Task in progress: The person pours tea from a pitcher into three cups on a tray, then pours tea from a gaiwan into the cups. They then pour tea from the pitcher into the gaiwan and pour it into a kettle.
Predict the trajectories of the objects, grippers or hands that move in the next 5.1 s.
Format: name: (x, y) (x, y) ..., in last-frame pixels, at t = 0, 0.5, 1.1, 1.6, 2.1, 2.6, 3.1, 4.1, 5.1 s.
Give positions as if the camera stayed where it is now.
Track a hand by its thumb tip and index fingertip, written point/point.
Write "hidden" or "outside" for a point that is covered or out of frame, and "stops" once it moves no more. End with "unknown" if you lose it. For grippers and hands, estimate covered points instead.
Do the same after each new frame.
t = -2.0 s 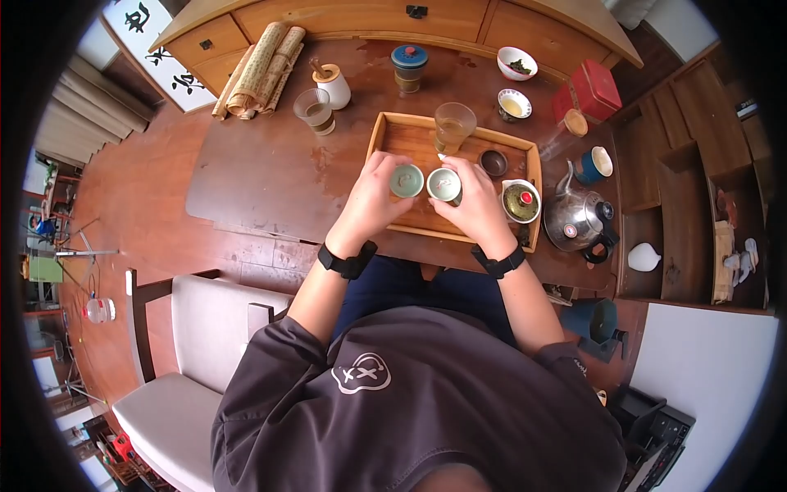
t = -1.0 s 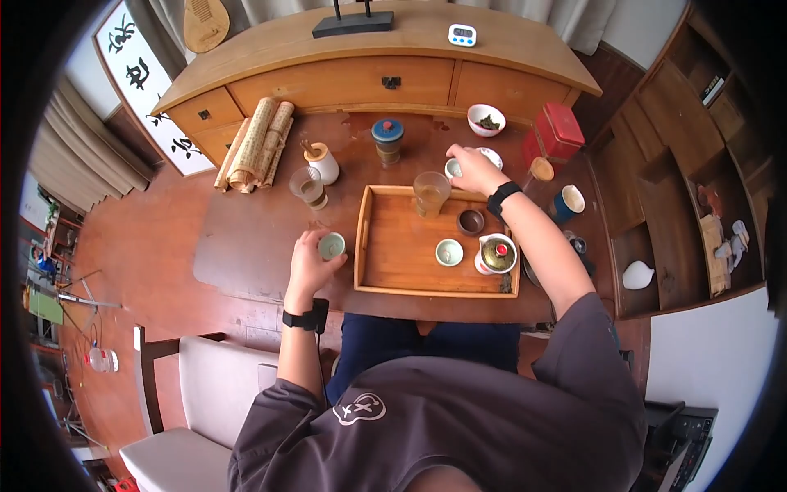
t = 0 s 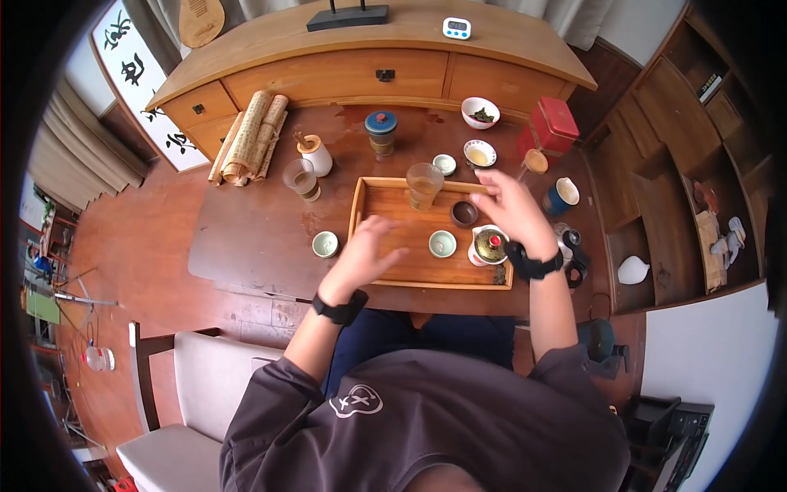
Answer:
small celadon teacup: (325, 244) (325, 244) (325, 244) (325, 244) (325, 244) (325, 244) (325, 243) (393, 165) (394, 237)
small celadon teacup: (444, 165) (444, 165) (444, 165) (444, 165) (444, 165) (444, 165) (443, 163) (446, 161) (448, 238)
small celadon teacup: (443, 244) (442, 243) (411, 170) (426, 172) (422, 238) stops
left hand: (404, 253)/(398, 224) (445, 261)/(442, 231) (416, 185)/(410, 155) (426, 192)/(431, 157) (426, 254)/(422, 226) (405, 244)/(393, 214) (330, 256)/(316, 225) (396, 180)/(390, 149) (393, 253)/(391, 227)
right hand: (474, 198)/(478, 176) (477, 263)/(499, 223) (477, 264)/(500, 222) (478, 264)/(500, 222) (477, 263)/(500, 222) (477, 259)/(501, 217) (447, 172)/(441, 154) (444, 175)/(440, 147) (455, 248)/(444, 222)

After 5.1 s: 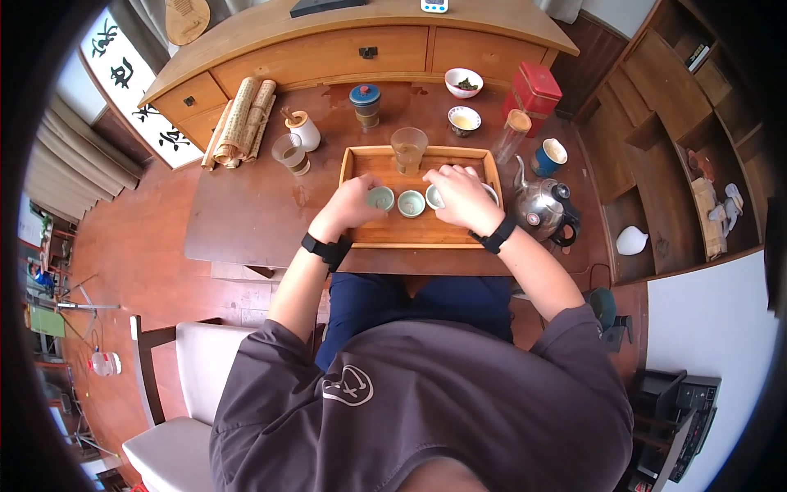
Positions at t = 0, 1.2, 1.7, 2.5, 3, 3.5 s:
white gaiwan with red-knobbed glass lid: (491, 196) (475, 198) (478, 199) (429, 194) (406, 190) (408, 189)
left hand: (382, 215)/(378, 190) (385, 220)/(383, 190) (385, 212)/(379, 187) (365, 195)/(364, 186) stops
right hand: (442, 207)/(430, 182) (463, 213)/(479, 178) (462, 214)/(486, 186) (423, 214)/(432, 186) (404, 210)/(407, 182) (406, 210)/(409, 181)

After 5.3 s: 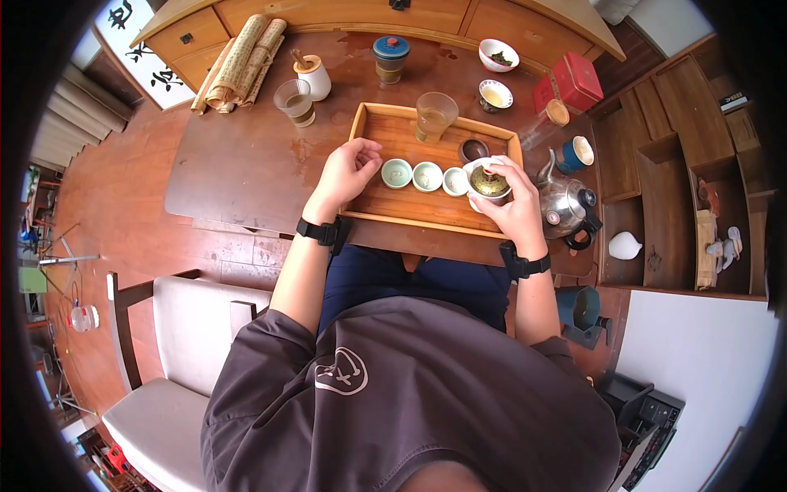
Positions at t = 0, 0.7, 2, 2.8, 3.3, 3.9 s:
small celadon teacup: (396, 173) (396, 173) (397, 173) (370, 155) (310, 165) (317, 172)
small celadon teacup: (427, 177) (427, 177) (428, 177) (449, 158) (466, 103) (454, 103)
white gaiwan with red-knobbed glass lid: (488, 181) (505, 182) (514, 188) stops
left hand: (377, 161)/(378, 150) (376, 161)/(377, 151) (399, 189)/(389, 150) (376, 176)/(368, 142) (319, 181)/(306, 156) (322, 189)/(312, 162)
right hand: (475, 196)/(490, 170) (489, 194)/(516, 160) (434, 195)/(437, 160) (443, 172)/(453, 144) (468, 113)/(468, 90) (451, 111)/(457, 95)

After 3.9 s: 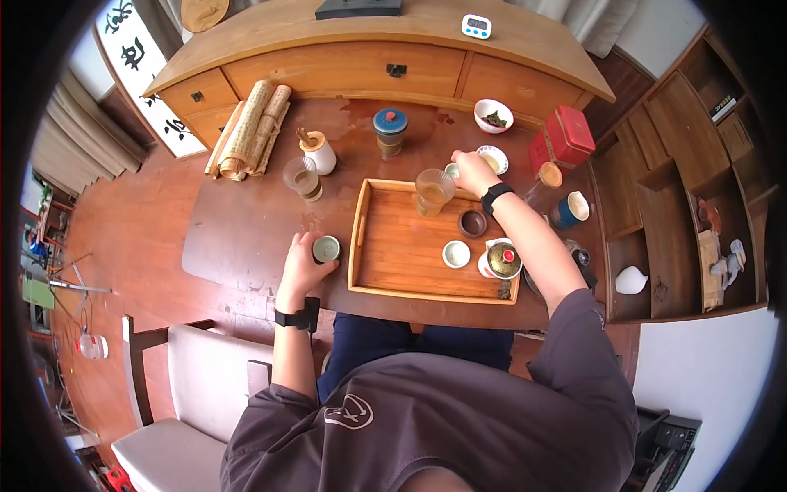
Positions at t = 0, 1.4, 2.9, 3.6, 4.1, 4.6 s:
small celadon teacup: (456, 253) (456, 252) (426, 251) (421, 257) stops
left hand: (332, 264)/(321, 238) (458, 269)/(458, 240) (427, 269)/(430, 240) (365, 248)/(355, 218) (332, 260)/(325, 228) (332, 257)/(323, 232)
right hand: (450, 181)/(455, 164) (484, 270)/(512, 235) (484, 269)/(512, 235) (483, 266)/(512, 225) (456, 178)/(456, 164) (451, 178)/(453, 162)

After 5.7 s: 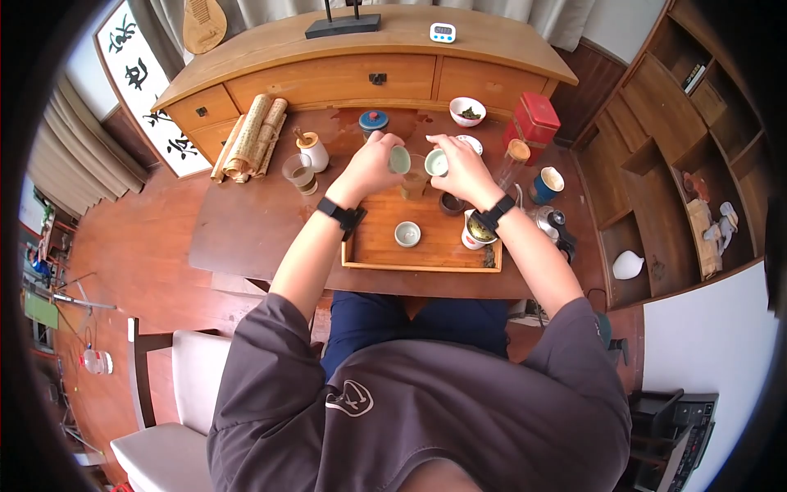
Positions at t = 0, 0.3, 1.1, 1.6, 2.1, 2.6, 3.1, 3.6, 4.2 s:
small celadon teacup: (398, 160) (379, 222) (383, 230) stops
small celadon teacup: (437, 162) (432, 225) (427, 232) stops
white gaiwan with red-knobbed glass lid: (480, 229) (480, 229) (480, 229) (481, 226) (475, 221) (423, 214) (410, 216) (416, 213) (425, 218)
left hand: (399, 178)/(400, 146) (377, 237)/(377, 212) (385, 248)/(380, 219) (372, 218)/(367, 207) stops
right hand: (435, 178)/(431, 141) (435, 234)/(431, 212) (430, 244)/(425, 221) (470, 235)/(493, 205) (460, 235)/(477, 209) (417, 232)/(421, 204) (405, 234)/(402, 207) (412, 232)/(412, 203) (421, 235)/(420, 210)

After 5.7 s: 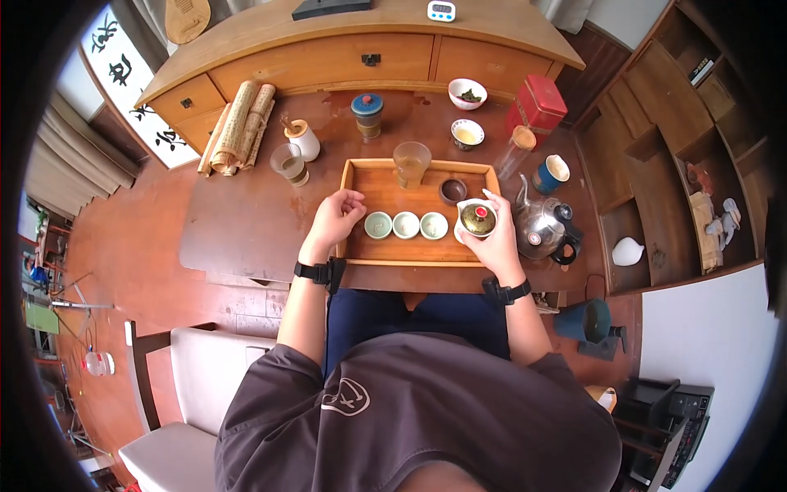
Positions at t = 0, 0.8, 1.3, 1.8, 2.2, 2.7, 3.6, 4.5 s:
small celadon teacup: (378, 225) (378, 225) (379, 224) (367, 212) (327, 209) (316, 219) stops
small celadon teacup: (406, 225) (406, 225) (401, 225) (411, 211) (444, 147) (424, 137) (431, 137) (431, 137)
small celadon teacup: (433, 225) (433, 225) (433, 225) (433, 225) (433, 225) (433, 225) (433, 225) (413, 188)
left hand: (362, 208)/(361, 200) (375, 218)/(366, 200) (383, 243)/(380, 212) (374, 228)/(366, 200) (336, 223)/(326, 198) (321, 232)/(313, 210) (413, 238)/(406, 208) (419, 204)/(410, 178)
right hand: (461, 232)/(484, 194) (439, 232)/(445, 197) (403, 237)/(396, 210) (409, 225)/(407, 194) (443, 157)/(442, 134) (425, 147)/(421, 128) (464, 227)/(476, 187) unknown

